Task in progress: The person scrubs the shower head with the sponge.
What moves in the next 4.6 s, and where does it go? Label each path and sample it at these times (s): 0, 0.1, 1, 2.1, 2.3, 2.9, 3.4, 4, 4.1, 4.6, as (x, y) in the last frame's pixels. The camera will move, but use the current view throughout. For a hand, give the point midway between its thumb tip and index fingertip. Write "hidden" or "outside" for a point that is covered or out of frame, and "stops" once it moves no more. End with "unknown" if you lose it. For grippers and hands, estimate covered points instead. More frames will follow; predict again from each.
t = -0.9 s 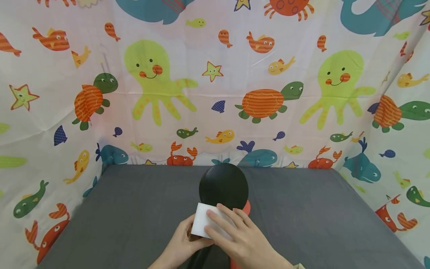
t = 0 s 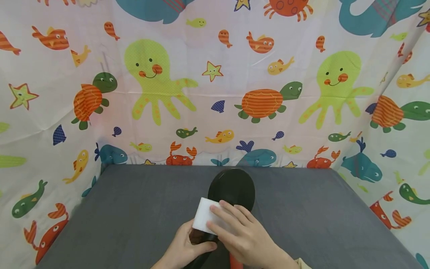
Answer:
black shower head: (228, 196) (220, 223) (225, 210) (217, 194) (213, 202) (215, 208) (227, 213) (229, 214) (232, 217) (218, 203)
white sponge: (210, 217) (215, 202) (247, 178) (217, 219) (235, 198) (234, 203) (258, 185) (261, 186) (260, 182) (254, 202)
left hand: (217, 229) (219, 232) (217, 230) (213, 223) (213, 223) (215, 229) (217, 235) (217, 236) (217, 238) (213, 223)
right hand: (216, 227) (222, 213) (246, 188) (226, 225) (237, 209) (237, 213) (260, 189) (264, 185) (266, 181) (258, 196)

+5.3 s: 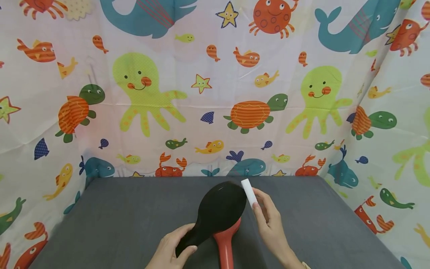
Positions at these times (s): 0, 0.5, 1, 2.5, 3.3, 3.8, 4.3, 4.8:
black shower head: (214, 220) (199, 225) (202, 222) (203, 222) (214, 220) (209, 220) (218, 235) (210, 219)
white sponge: (251, 196) (232, 202) (244, 198) (239, 195) (240, 222) (222, 213) (224, 196) (213, 220)
left hand: (201, 233) (196, 227) (194, 228) (197, 232) (199, 230) (210, 243) (215, 251) (211, 245)
right hand: (253, 194) (236, 206) (243, 197) (237, 201) (243, 206) (222, 218) (223, 205) (214, 227)

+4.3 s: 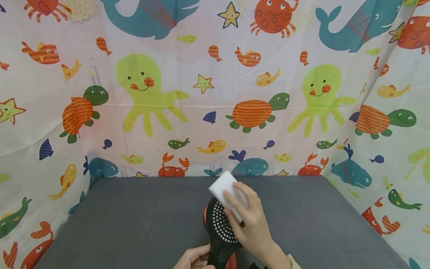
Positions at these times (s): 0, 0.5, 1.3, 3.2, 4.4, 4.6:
black shower head: (222, 233) (213, 217) (213, 218) (200, 204) (199, 206) (194, 204)
white sponge: (228, 194) (216, 217) (222, 213) (196, 267) (209, 242) (208, 246)
left hand: (219, 249) (215, 242) (214, 240) (202, 225) (201, 230) (198, 223)
right hand: (226, 203) (218, 224) (222, 219) (207, 268) (210, 250) outside

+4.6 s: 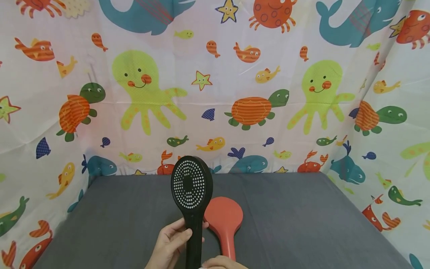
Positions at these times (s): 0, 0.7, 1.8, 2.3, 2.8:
white sponge: (207, 244) (204, 254) (216, 259) (211, 218) (198, 258)
left hand: (198, 220) (201, 225) (197, 219) (203, 230) (200, 226)
right hand: outside (207, 262) outside (210, 230) outside

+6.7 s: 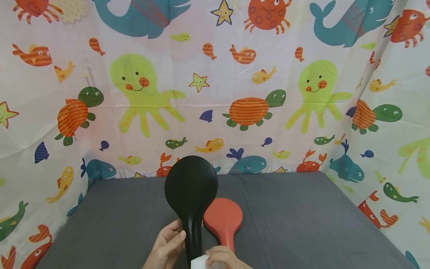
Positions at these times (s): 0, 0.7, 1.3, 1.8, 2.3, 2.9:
black shower head: (191, 202) (188, 199) (193, 203) (182, 208) (177, 221) hidden
white sponge: hidden (207, 263) (209, 254) (233, 255) (255, 246) hidden
left hand: (193, 224) (191, 219) (194, 217) (184, 218) (177, 232) unknown

